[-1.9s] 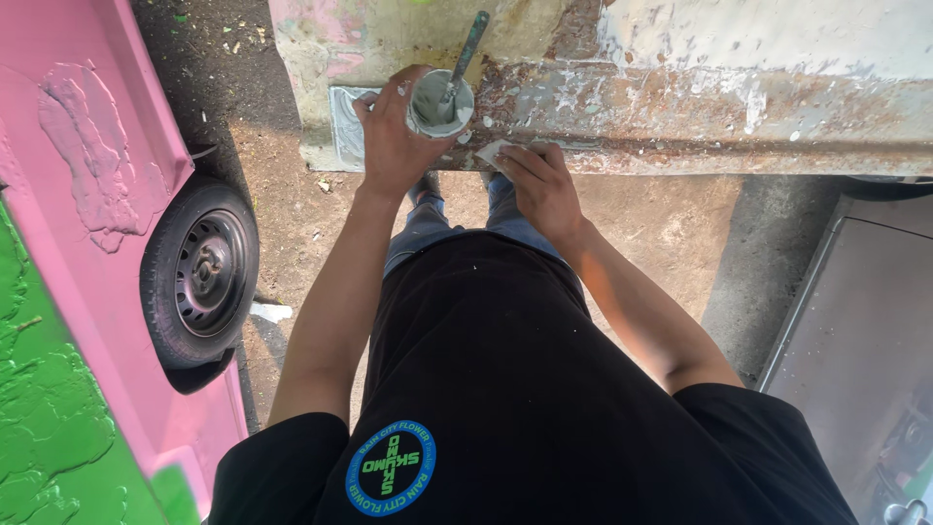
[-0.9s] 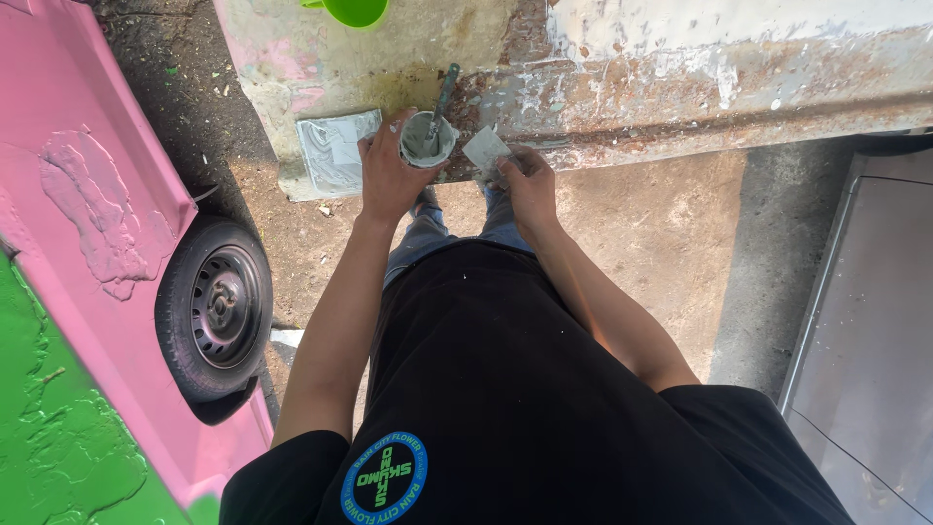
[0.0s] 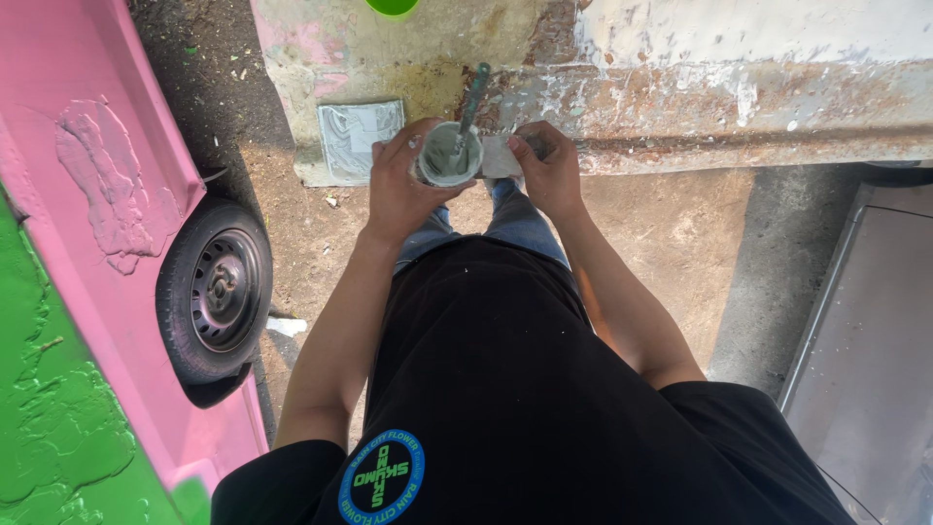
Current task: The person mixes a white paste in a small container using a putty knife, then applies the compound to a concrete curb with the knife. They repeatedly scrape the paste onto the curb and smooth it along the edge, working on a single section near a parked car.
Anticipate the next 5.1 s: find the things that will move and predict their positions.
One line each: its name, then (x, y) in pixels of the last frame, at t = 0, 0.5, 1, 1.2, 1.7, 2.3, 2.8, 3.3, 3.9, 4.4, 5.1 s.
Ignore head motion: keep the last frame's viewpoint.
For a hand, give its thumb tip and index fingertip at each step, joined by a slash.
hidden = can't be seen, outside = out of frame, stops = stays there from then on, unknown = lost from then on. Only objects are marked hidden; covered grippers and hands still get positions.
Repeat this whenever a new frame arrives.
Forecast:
small red can of putty: (449, 155) (393, 124) (342, 192) (371, 193) (399, 180) (402, 174) (412, 183) (408, 194) (440, 189) (468, 184) (400, 173)
green-handled mixing knife: (471, 108) (398, 70) (341, 144) (386, 148) (464, 204) (452, 224) (438, 223) (466, 206) (494, 203) (510, 200) (451, 166)
small putty scraper: (503, 155) (471, 153) (441, 142) (433, 144) (426, 135) stops
left hand: (471, 188)/(441, 127) (431, 148)/(375, 95) (378, 202)/(322, 165) (401, 211)/(358, 164) (408, 201)/(387, 147) (423, 201)/(394, 142) (435, 213)/(409, 151) (431, 224)/(403, 161) (465, 215)/(433, 156) (484, 206)/(459, 154) (419, 198)/(391, 143)
right hand: (510, 140)/(514, 140) (482, 169)/(486, 164) (448, 154)/(463, 138) (445, 152)/(442, 130) (455, 199)/(454, 193) (437, 223)/(427, 214) (435, 221)/(427, 217) (449, 210)/(435, 203) (480, 210)/(473, 203) (504, 211)/(495, 204) (460, 183)/(440, 169)

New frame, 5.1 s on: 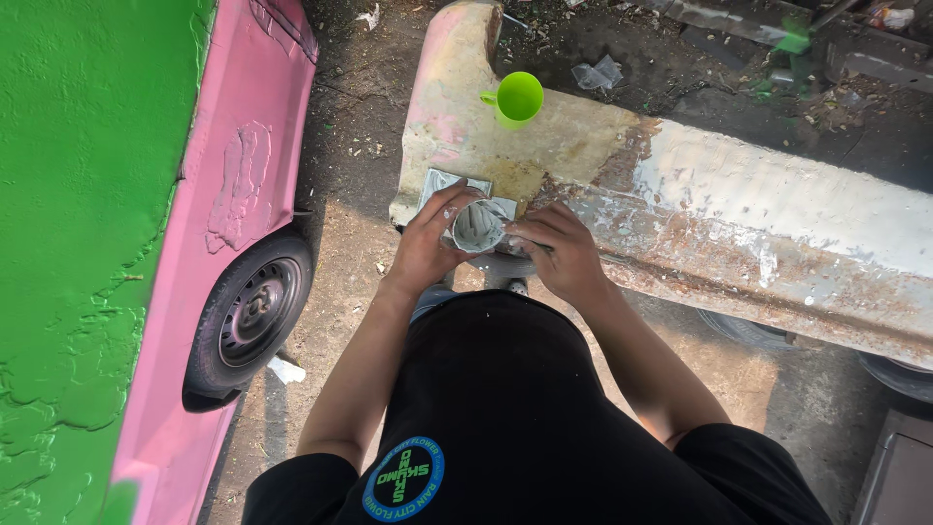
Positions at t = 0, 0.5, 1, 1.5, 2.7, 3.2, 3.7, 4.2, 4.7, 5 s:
small red can of putty: (477, 226) (432, 211) (414, 206) (422, 202) (457, 211) (430, 204) (416, 191) (401, 175) (406, 182) (410, 184)
green-handled mixing knife: (519, 230) (465, 215) (461, 237) (441, 251) (510, 221) (479, 226) (466, 204) (502, 211) (477, 237) (481, 224)
left hand: (483, 252)/(481, 199) (428, 237)/(437, 179) (418, 224)/(419, 177) (434, 223)/(417, 175) (452, 228)/(464, 180) (424, 226)/(432, 180) (420, 207)/(412, 166) (410, 197)/(396, 150) (422, 205)/(402, 155) (424, 209)/(410, 159)
right hand: (522, 245)/(511, 228) (474, 232)/(465, 218) (460, 232)/(452, 227) (435, 247)/(431, 243) (523, 217)/(507, 219) (490, 218)/(475, 227) (475, 198)/(462, 203) (524, 209)/(505, 211) (475, 238)/(474, 229) (487, 235)/(485, 229)

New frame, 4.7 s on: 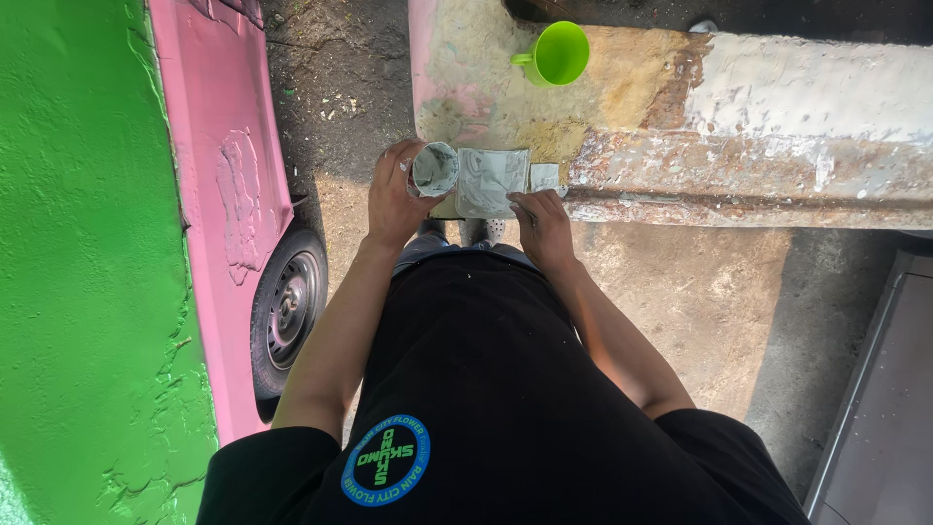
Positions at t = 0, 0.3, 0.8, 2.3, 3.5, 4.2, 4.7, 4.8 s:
small red can of putty: (433, 169) (440, 173) (457, 172) (427, 167) (445, 183) (402, 176) (411, 164) (417, 165)
green-handled mixing knife: (519, 209) (522, 196) (493, 219) (507, 203) (505, 189) (458, 193) (523, 190) (516, 196)
left hand: (454, 189)/(424, 143) (459, 194)/(437, 147) (470, 191)/(457, 147) (448, 194)/(417, 142) (449, 201)/(447, 160) (420, 181)/(402, 167) (427, 182)/(403, 142) (431, 182)/(410, 141)
right hand: (516, 210)/(513, 200) (531, 206)/(527, 200) (490, 221)/(483, 208) (508, 210)/(504, 201) (500, 188)/(494, 184) (481, 185)/(474, 193) (532, 196)/(527, 191) (516, 201)/(514, 196)

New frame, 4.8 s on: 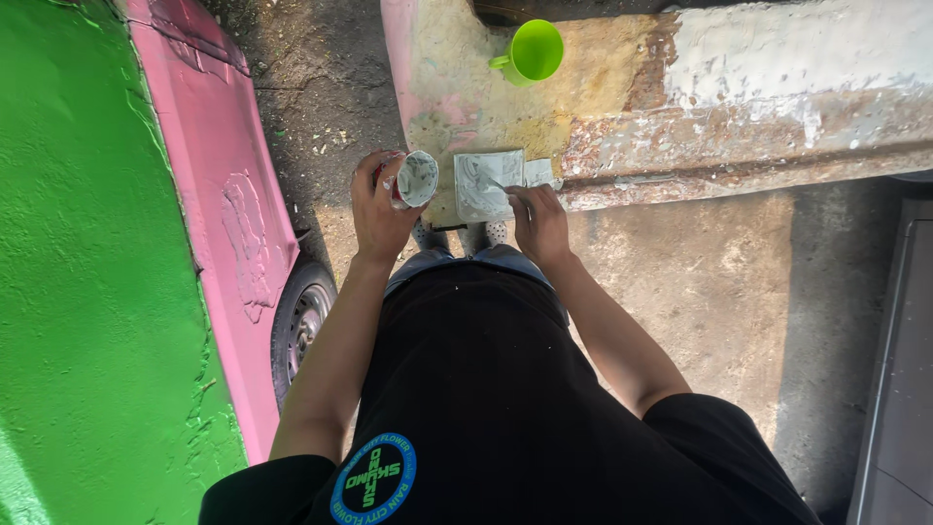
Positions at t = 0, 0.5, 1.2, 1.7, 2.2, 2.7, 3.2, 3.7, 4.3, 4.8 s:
small red can of putty: (413, 179) (429, 183) (430, 190) (418, 191) (426, 194) (436, 197) (445, 200) (436, 191) (431, 183) (453, 184)
green-handled mixing knife: (513, 195) (526, 195) (481, 205) (519, 194) (516, 202) (515, 215) (495, 207) (481, 198) (508, 197) (492, 195)
left hand: (429, 194)/(404, 156) (449, 208)/(420, 159) (440, 209)/(431, 170) (430, 209)/(404, 171) (444, 216)/(414, 171) (449, 212)/(432, 171) (455, 222)/(439, 182) (441, 205)/(427, 172) (450, 202)/(417, 162) (465, 211)/(445, 161)
right hand: (514, 200)/(511, 196) (541, 195)/(532, 191) (497, 197)/(483, 202) (528, 200)/(524, 197) (524, 207)/(521, 202) (529, 219)/(521, 212) (504, 201)/(490, 204) (505, 193)/(489, 196) (513, 205)/(510, 199) (490, 198)/(485, 191)

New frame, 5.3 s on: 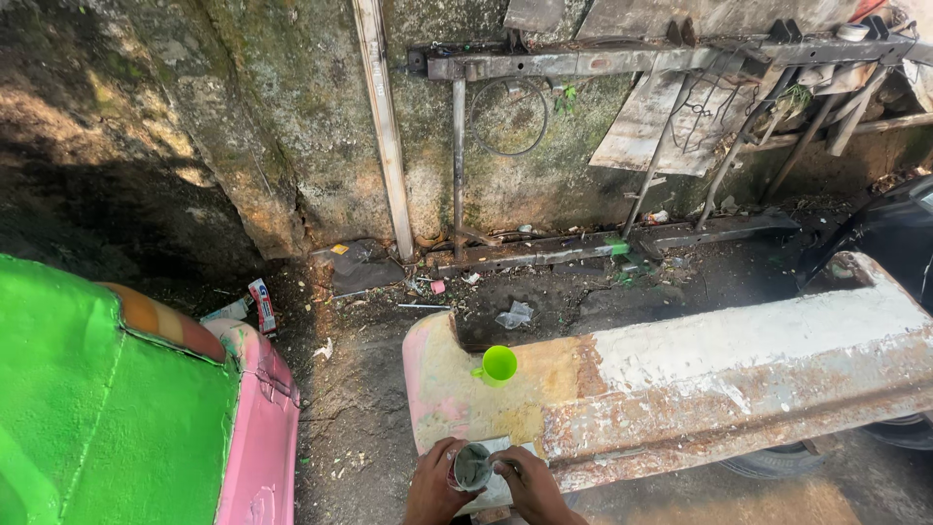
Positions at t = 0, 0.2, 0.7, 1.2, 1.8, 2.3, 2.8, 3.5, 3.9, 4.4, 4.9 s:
small red can of putty: (471, 465) (479, 457) (479, 462) (459, 467) (490, 460) (494, 458) (473, 468) (456, 467) (477, 453) (526, 421) (560, 443)
green-handled mixing knife: (503, 464) (516, 457) (541, 441) (513, 465) (509, 467) (525, 457) (545, 442) (538, 452) (517, 442) (535, 393) (572, 413)
left hand: (485, 490)/(468, 438) (493, 479)/(474, 428) (498, 472)/(466, 423) (482, 473)/(441, 436) (499, 472)/(474, 424) (481, 451)/(476, 420) (488, 480)/(456, 447) (474, 481)/(438, 454) (496, 472)/(464, 437) (541, 444)/(511, 403) (572, 470)/(546, 424)
right hand: (497, 465)/(494, 460) (507, 444)/(502, 449) (535, 421)/(525, 423) (498, 458)/(498, 451) (487, 464)/(480, 457) (496, 440)/(490, 443) (544, 425)/(536, 433) (533, 453)/(526, 451) (523, 443)/(518, 444) (527, 392)/(526, 388) (563, 425)/(563, 417)

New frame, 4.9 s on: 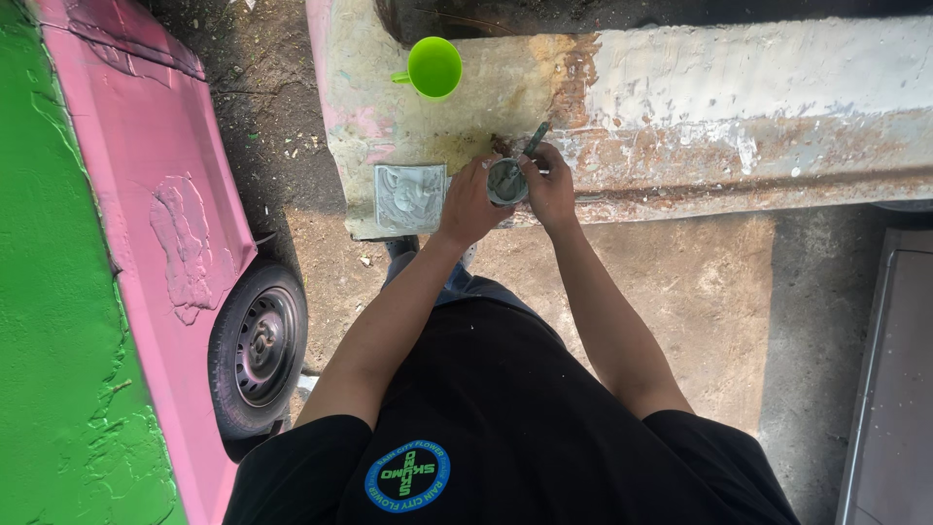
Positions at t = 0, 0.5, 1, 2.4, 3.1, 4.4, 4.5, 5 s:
small putty scraper: (461, 197) (461, 197) (463, 199) (491, 289) (676, 344) (878, 244) (914, 239) outside
wide square putty plate: (410, 197) (410, 197) (410, 197) (438, 270) (650, 332) (862, 231) (881, 231) outside
left hand: (518, 205)/(500, 152) (464, 204)/(434, 169) (377, 201)/(367, 192) (409, 237)/(419, 239) (599, 280)/(593, 284) (774, 205)/(762, 208) (791, 204)/(776, 207) (920, 197)/(898, 204)
right hand: (521, 155)/(524, 144) (535, 176)/(541, 158) (470, 218)/(486, 205) (503, 286)/(514, 280) (650, 345)/(650, 327) (813, 270)/(834, 247) (846, 267)/(870, 246) outside

